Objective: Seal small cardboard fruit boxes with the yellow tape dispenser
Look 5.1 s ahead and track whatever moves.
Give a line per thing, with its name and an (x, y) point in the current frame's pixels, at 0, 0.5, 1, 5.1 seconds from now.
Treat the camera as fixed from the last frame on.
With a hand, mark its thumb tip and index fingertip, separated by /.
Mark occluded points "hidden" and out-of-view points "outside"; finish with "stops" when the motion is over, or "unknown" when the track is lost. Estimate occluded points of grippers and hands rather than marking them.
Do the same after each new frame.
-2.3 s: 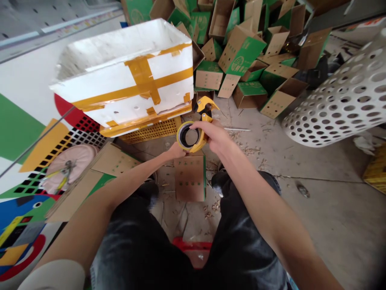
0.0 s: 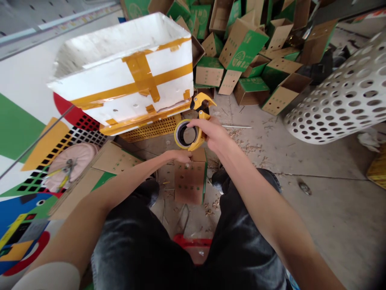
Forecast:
yellow tape dispenser: (195, 123) (196, 123) (194, 123) (201, 136)
small brown and green cardboard box: (190, 180) (188, 180) (187, 191) (198, 199)
left hand: (189, 163)/(190, 162) (187, 176)/(186, 171) (186, 208)/(190, 193) (193, 195)/(196, 196)
right hand: (188, 124)/(193, 121) (189, 124)/(194, 121) (187, 125)/(192, 121) (192, 133)/(197, 126)

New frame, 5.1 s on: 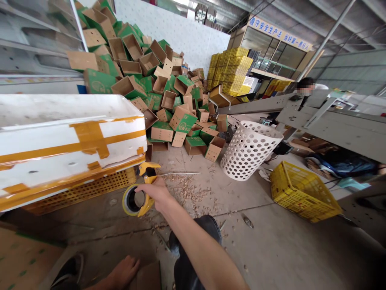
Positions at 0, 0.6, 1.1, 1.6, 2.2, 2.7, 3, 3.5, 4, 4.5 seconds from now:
yellow tape dispenser: (144, 190) (148, 183) (143, 183) (140, 183) (135, 184) (134, 182) (129, 184) stops
small brown and green cardboard box: (145, 279) (139, 271) (133, 263) outside outside outside outside outside outside outside
right hand: (134, 188)/(141, 181) (140, 183)/(146, 178) (135, 184)/(141, 179) (132, 186)/(138, 181) (128, 188)/(132, 182) (127, 188)/(130, 183) (121, 190)/(125, 184) unknown

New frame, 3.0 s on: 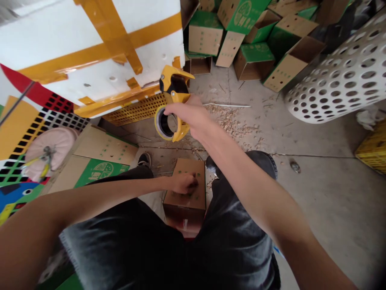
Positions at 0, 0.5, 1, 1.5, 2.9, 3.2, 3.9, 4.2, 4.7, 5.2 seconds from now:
left hand: (192, 189)/(193, 190) (195, 189)/(195, 190) (195, 186)/(194, 187) (194, 179)/(190, 176) (170, 159)/(175, 158) (168, 159)/(175, 158) (170, 157)/(176, 158) (170, 158)/(174, 160) (170, 154)/(176, 155) unknown

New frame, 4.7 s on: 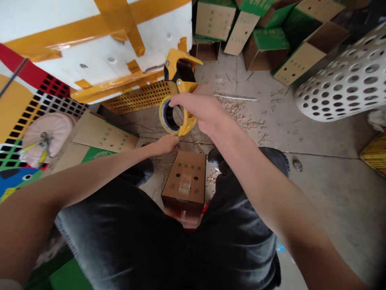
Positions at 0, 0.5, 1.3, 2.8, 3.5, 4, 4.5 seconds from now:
yellow tape dispenser: (180, 93) (179, 93) (180, 93) (179, 94) (183, 91) (186, 89) (189, 88)
small brown and green cardboard box: (185, 187) (185, 187) (184, 186) (188, 179) stops

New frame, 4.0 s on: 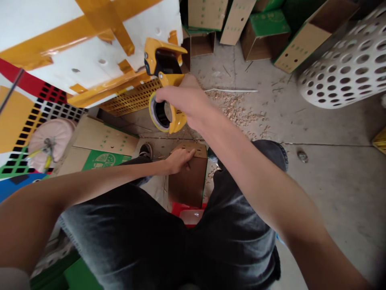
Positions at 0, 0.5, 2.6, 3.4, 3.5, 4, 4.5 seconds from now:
left hand: (187, 164)/(196, 155) (185, 156)/(189, 159) (185, 151)/(192, 146) (188, 156)/(194, 148) (187, 162)/(193, 147) (184, 169)/(192, 147) (185, 162)/(193, 148)

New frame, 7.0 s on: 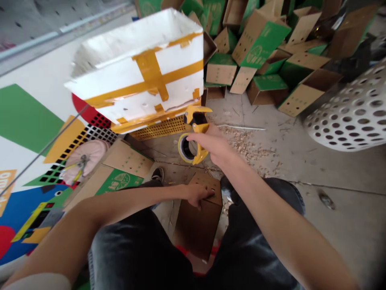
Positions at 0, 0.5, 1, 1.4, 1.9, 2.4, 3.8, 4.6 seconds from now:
yellow tape dispenser: (195, 136) (197, 136) (198, 137) (197, 138) (197, 138) (194, 138) (158, 146) hidden
small brown and green cardboard box: (199, 215) (199, 216) (201, 219) (203, 222) (193, 223) (193, 221) (204, 120) hidden
right hand: (187, 139)/(190, 133) (190, 137)/(193, 133) (190, 138)/(194, 132) (190, 139)/(192, 133) (191, 139)/(193, 133) (186, 140)/(189, 132) (244, 137)/(232, 130) unknown

